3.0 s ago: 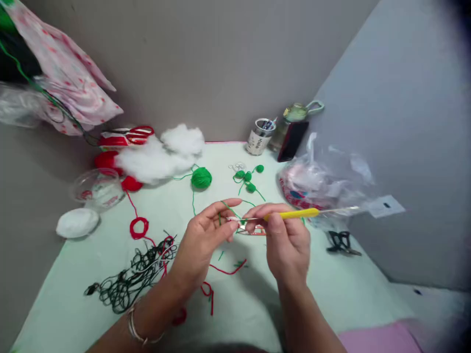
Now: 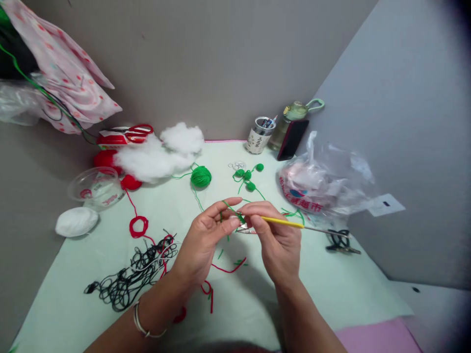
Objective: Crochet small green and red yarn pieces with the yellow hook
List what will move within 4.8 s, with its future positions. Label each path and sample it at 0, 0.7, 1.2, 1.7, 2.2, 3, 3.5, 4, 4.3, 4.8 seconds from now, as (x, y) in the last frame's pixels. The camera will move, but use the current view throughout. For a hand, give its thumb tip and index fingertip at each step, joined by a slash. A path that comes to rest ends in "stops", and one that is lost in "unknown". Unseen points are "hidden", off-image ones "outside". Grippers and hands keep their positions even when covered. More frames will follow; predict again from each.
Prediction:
yellow crochet hook: (285, 222) (261, 257) (283, 231) (289, 219) (292, 236) (265, 250) (290, 208) (266, 256) (282, 229) (288, 218)
right hand: (256, 213)/(244, 216) (242, 227)/(230, 221) (248, 219)/(236, 217) (257, 210)/(247, 212) (257, 225)/(243, 222) (246, 222)/(234, 218) (267, 208)/(253, 212) (245, 225)/(232, 221) (253, 216)/(242, 215) (260, 213)/(248, 215)

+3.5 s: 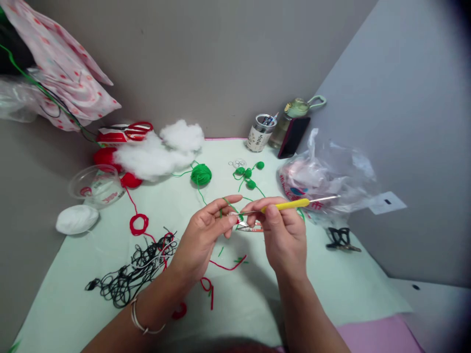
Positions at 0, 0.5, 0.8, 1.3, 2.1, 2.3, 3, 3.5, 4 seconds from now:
yellow crochet hook: (290, 205) (266, 253) (282, 226) (288, 215) (257, 258) (300, 218) (283, 220) (286, 204) (287, 207)
small green and red crochet piece: (239, 219) (234, 220) (241, 219) (236, 217) (229, 220) (233, 215) (236, 215) (233, 221) (239, 218)
right hand: (267, 205)/(253, 209) (244, 223)/(232, 218) (253, 213)/(241, 213) (260, 210)/(248, 212) (240, 226)/(229, 218) (267, 212)/(254, 212) (253, 209)/(244, 210) (266, 203)/(255, 208) (264, 205)/(251, 208)

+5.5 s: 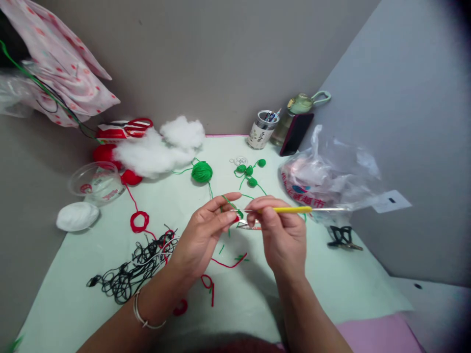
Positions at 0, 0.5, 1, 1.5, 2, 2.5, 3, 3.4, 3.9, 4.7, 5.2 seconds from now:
yellow crochet hook: (291, 210) (296, 216) (297, 214) (299, 217) (295, 205) (302, 217) (284, 233) (294, 204) (290, 241) (281, 248) (276, 253)
right hand: (264, 206)/(252, 208) (264, 211)/(249, 211) (266, 208)/(253, 211) (262, 209)/(250, 207) (271, 204)/(256, 210) (268, 212)/(254, 211) (254, 216)/(243, 211) (269, 201)/(254, 205) (253, 225)/(242, 219) (248, 227)/(236, 221) (243, 224)/(232, 219)

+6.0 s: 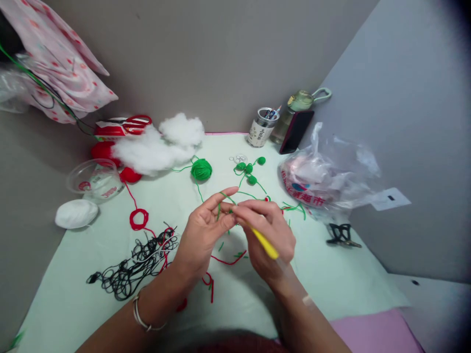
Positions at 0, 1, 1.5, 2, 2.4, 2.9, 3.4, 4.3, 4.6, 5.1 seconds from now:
yellow crochet hook: (266, 244) (292, 202) (289, 206) (286, 230) (295, 206) (290, 199) (266, 245) (281, 213) (290, 199) (252, 252)
right hand: (242, 217)/(232, 210) (267, 199)/(254, 203) (259, 202)/(248, 203) (251, 219)/(238, 214) (266, 204)/(253, 206) (270, 198)/(256, 204) (244, 217)/(233, 211) (253, 205)/(243, 206) (269, 198)/(256, 204) (239, 220)/(227, 214)

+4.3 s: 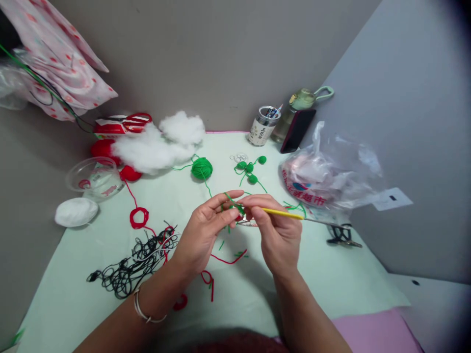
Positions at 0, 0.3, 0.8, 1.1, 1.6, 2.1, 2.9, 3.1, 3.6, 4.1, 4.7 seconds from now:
yellow crochet hook: (283, 213) (292, 198) (253, 251) (287, 213) (298, 207) (294, 198) (294, 211) (285, 217) (283, 211) (294, 198) (299, 219)
small green and red crochet piece: (241, 212) (240, 214) (229, 211) (239, 211) (232, 209) (239, 215) (236, 211) (240, 212) (240, 211) (238, 214) (233, 205)
right hand: (254, 204)/(244, 205) (271, 198)/(257, 203) (240, 220)/(228, 213) (260, 205)/(248, 206) (266, 202)/(254, 203) (272, 199)/(257, 204) (263, 205)/(251, 205) (248, 210)/(239, 206) (256, 204)/(245, 204) (271, 198)/(257, 204) (263, 212)/(249, 212)

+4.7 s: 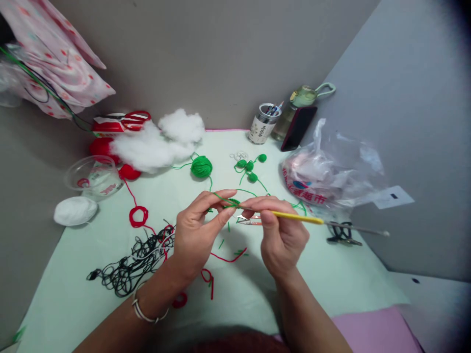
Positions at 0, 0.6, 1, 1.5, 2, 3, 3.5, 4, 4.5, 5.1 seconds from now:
yellow crochet hook: (299, 218) (252, 252) (288, 209) (281, 221) (287, 216) (287, 216) (290, 203) (283, 211) (271, 223) (275, 219)
small green and red crochet piece: (233, 204) (232, 206) (239, 212) (241, 212) (234, 206) (235, 210) (234, 208) (241, 212) stops
left hand: (236, 207)/(235, 193) (238, 204)/(233, 185) (240, 208)/(240, 189) (242, 206)/(241, 187) (237, 203)/(232, 181) (239, 204)/(241, 191) (235, 204)/(232, 181) (243, 208)/(233, 180) (241, 207)/(232, 180) (243, 207)/(239, 189)
right hand: (262, 211)/(249, 211) (237, 217)/(225, 213) (260, 203)/(248, 205) (247, 208)/(238, 204) (254, 206)/(247, 203) (255, 206)/(245, 202) (263, 200)/(252, 201) (249, 207)/(237, 204) (246, 208)/(237, 204) (244, 210)/(233, 205)

